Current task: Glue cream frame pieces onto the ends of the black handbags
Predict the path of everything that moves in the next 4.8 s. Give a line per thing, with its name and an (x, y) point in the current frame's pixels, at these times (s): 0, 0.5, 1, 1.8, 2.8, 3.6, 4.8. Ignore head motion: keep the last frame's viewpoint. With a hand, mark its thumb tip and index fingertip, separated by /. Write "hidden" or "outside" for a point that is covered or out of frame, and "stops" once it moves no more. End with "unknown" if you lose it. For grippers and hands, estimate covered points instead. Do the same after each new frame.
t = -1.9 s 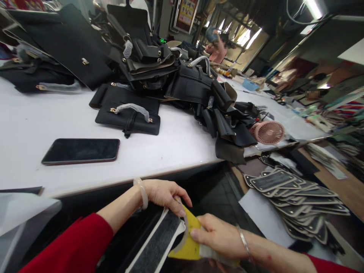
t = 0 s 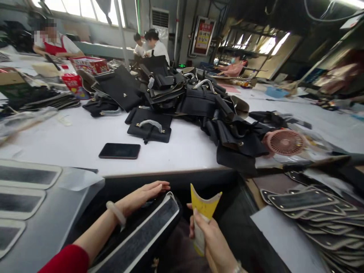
yellow notched scraper: (204, 211) (185, 199) (181, 196) (190, 194) (178, 191) (179, 203) (191, 198)
black handbag with cream-edged base: (138, 235) (144, 234) (146, 234) (152, 233) (154, 227) (154, 229) (147, 242)
left hand: (166, 185)/(171, 185) (167, 193)/(175, 194) (168, 194)/(174, 199) (168, 196)/(171, 205) (166, 193)/(171, 185) (168, 196)/(173, 196) (172, 195)/(174, 197)
right hand: (193, 209)/(186, 208) (178, 197)/(173, 199) (177, 196)/(171, 197) (188, 189)/(190, 197) (163, 185)/(173, 183) (166, 190)/(175, 191) (188, 187)/(189, 201)

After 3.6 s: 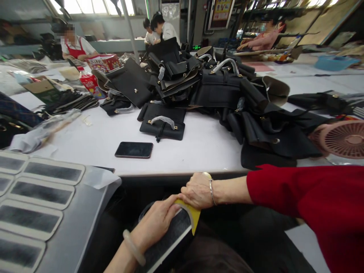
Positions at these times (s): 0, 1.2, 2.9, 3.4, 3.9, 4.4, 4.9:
yellow notched scraper: (193, 212) (207, 208) hidden hidden (177, 196) (118, 251) (114, 254)
black handbag with cream-edged base: (166, 241) (159, 250) hidden hidden (154, 256) outside outside
right hand: (179, 197)/(189, 196) (203, 196)/(205, 210) unknown

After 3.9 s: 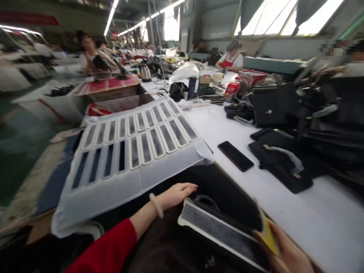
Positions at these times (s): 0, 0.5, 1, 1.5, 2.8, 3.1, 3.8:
yellow notched scraper: (267, 234) (202, 200) (204, 199) (194, 198) (200, 203) (205, 178) (211, 210)
black handbag with cream-edged base: (219, 237) (208, 232) (208, 224) (202, 220) (211, 222) (234, 225) (223, 235)
left hand: (197, 188)/(200, 191) (184, 198)/(195, 201) (187, 203)/(192, 201) (184, 204)/(181, 191) (185, 208)/(188, 205) (201, 192)/(202, 185) (187, 201)/(192, 199)
right hand: (255, 228)/(256, 217) (197, 204)/(198, 203) (198, 195)/(202, 198) (177, 192)/(188, 189) (179, 196)/(191, 195) (180, 203)/(191, 206) (197, 188)/(208, 203)

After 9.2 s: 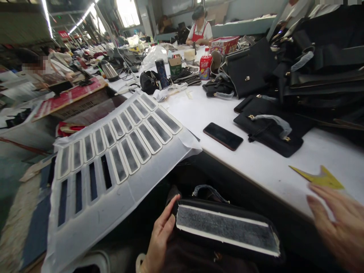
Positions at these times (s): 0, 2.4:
black handbag with cream-edged base: (226, 230) (217, 220)

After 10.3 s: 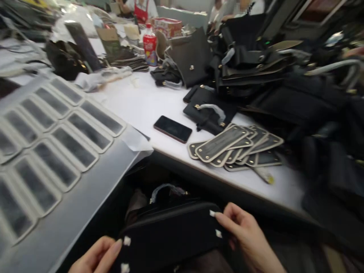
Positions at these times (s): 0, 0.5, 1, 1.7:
black handbag with cream-edged base: (169, 209) (171, 207) (173, 211) (173, 241)
black studded base panel: (172, 239) (176, 233) (176, 238) (177, 247)
right hand: (218, 212)/(229, 227) (219, 211)/(230, 225) (219, 212)/(230, 228) (219, 222)/(230, 233)

